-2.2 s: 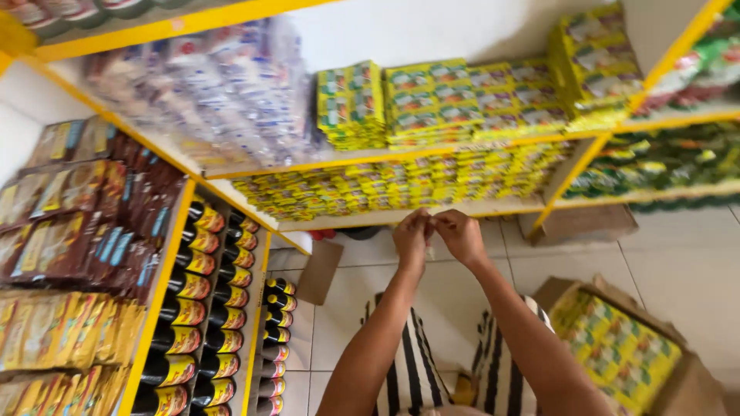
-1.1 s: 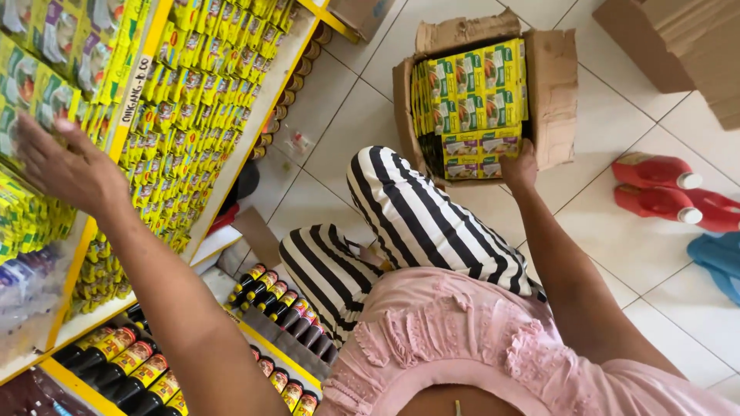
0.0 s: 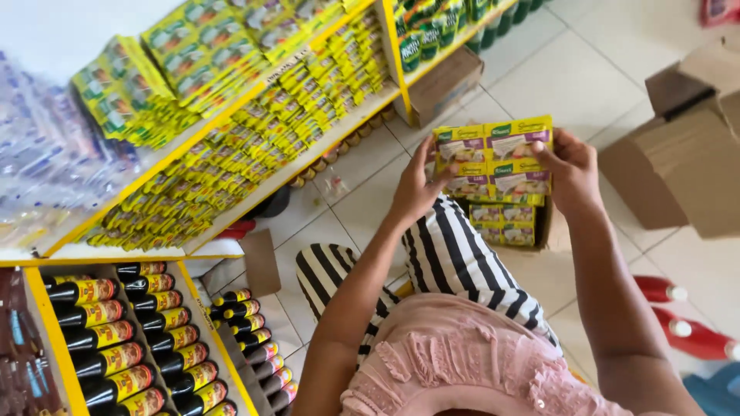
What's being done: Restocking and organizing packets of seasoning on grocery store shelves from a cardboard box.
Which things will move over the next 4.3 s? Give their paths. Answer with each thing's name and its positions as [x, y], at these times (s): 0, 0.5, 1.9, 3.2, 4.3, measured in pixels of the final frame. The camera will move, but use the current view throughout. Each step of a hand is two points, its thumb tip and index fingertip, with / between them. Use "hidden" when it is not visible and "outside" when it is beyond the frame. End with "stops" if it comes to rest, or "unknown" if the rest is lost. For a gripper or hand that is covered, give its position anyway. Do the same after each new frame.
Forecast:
yellow and purple Knorr seasoning packet strip: [494, 164] [423, 161] [258, 208] [270, 207] [255, 223]
left hand: [453, 171]/[429, 137] [353, 153]/[341, 143] [166, 235]/[143, 204] [190, 207]/[174, 195] [46, 330]/[68, 310]
right hand: [536, 145]/[530, 139] [477, 111]/[458, 113] [242, 113]/[240, 123] [295, 135]/[273, 90] [338, 215]/[329, 210]

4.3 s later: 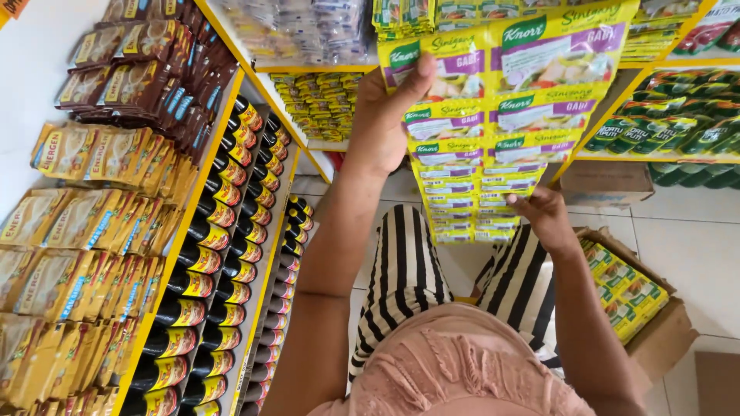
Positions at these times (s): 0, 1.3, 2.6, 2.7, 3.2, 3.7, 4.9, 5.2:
yellow and purple Knorr seasoning packet strip: [486, 144] [489, 174] [464, 175] [471, 168] [461, 153] [474, 147] [474, 202] [482, 185]
left hand: [422, 70]/[431, 73] [436, 184]/[421, 155] [409, 126]/[408, 116] [408, 129]/[404, 119] [376, 99]/[380, 96] [411, 95]/[407, 90] [422, 143]/[416, 139] [432, 135]/[424, 130]
right hand: [509, 200]/[505, 191] [559, 146]/[553, 130] [536, 157]/[526, 164] [554, 147]/[542, 153] [560, 143]/[549, 146] [550, 147]/[537, 149] [535, 174]/[528, 163] [551, 156]/[538, 141]

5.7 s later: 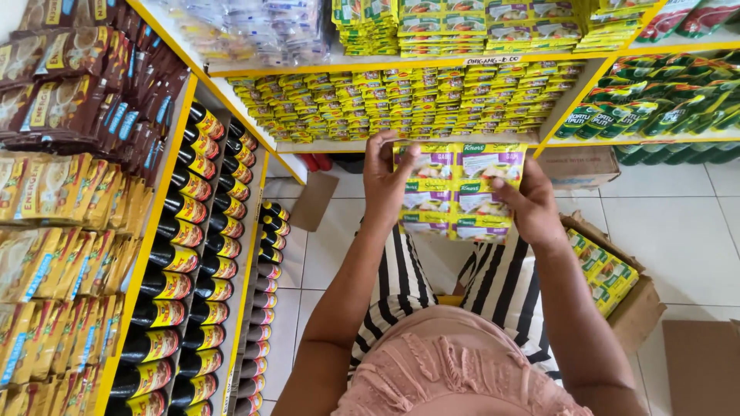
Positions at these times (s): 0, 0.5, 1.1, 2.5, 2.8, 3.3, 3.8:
yellow and purple Knorr seasoning packet strip: [457, 192] [458, 207] [516, 30] outside outside outside outside
left hand: [414, 152]/[397, 137] [429, 201]/[426, 187] [484, 25]/[476, 6] [488, 47]/[496, 32] [490, 49]/[497, 33] [489, 56]/[499, 35] [559, 208]/[557, 206]
right hand: [497, 182]/[499, 158] [505, 197]/[490, 196] [555, 69]/[551, 54] [568, 42]/[559, 28] [552, 29]/[549, 13] [534, 11]/outside [554, 244]/[555, 244]

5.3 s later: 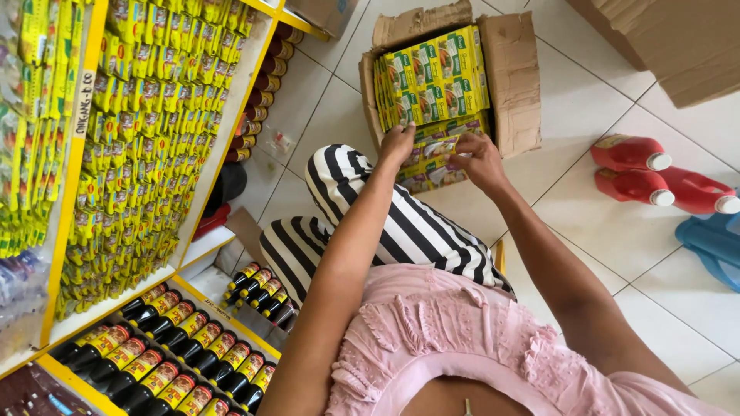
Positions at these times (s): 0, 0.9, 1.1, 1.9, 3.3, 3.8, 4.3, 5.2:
yellow and purple Knorr seasoning packet strip: [442, 153] [408, 169] [315, 209] [127, 367] [84, 340] [181, 313] [175, 320] [134, 332]
left hand: [413, 122]/[406, 129] [334, 155]/[327, 123] [216, 214]/[198, 176] [39, 402]/[47, 356] [225, 305]/[212, 268] [156, 281]/[156, 254] [93, 376]/[111, 307] [181, 375]/[120, 321]
right hand: [449, 158]/[453, 156] [470, 165]/[465, 143] [374, 193]/[395, 118] [39, 333]/[23, 342] outside outside [114, 286]/[110, 274] [1, 287]/outside

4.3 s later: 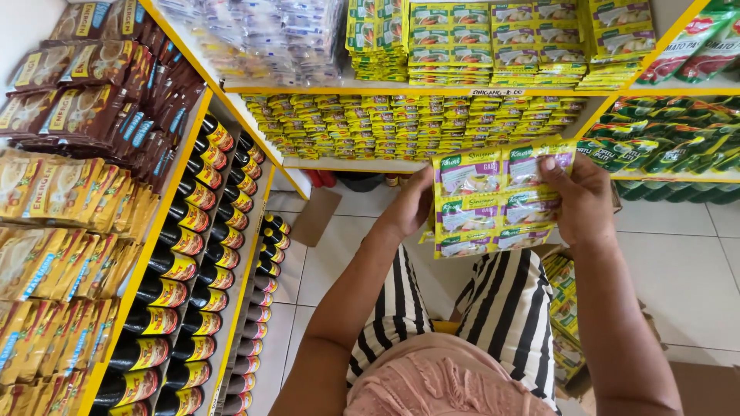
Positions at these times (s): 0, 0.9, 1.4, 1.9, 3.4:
yellow and purple Knorr seasoning packet strip: [499, 199] [521, 180] [534, 183] [502, 202] [524, 89]
left hand: [429, 165]/[459, 159] [450, 218]/[466, 168] [439, 167]/[437, 136] [439, 157]/[455, 146] [486, 85]/[483, 78]
right hand: [548, 162]/[541, 157] [613, 126]/[603, 117] [665, 150]/[642, 137] [573, 169]/[567, 163] [574, 109]/[573, 91]

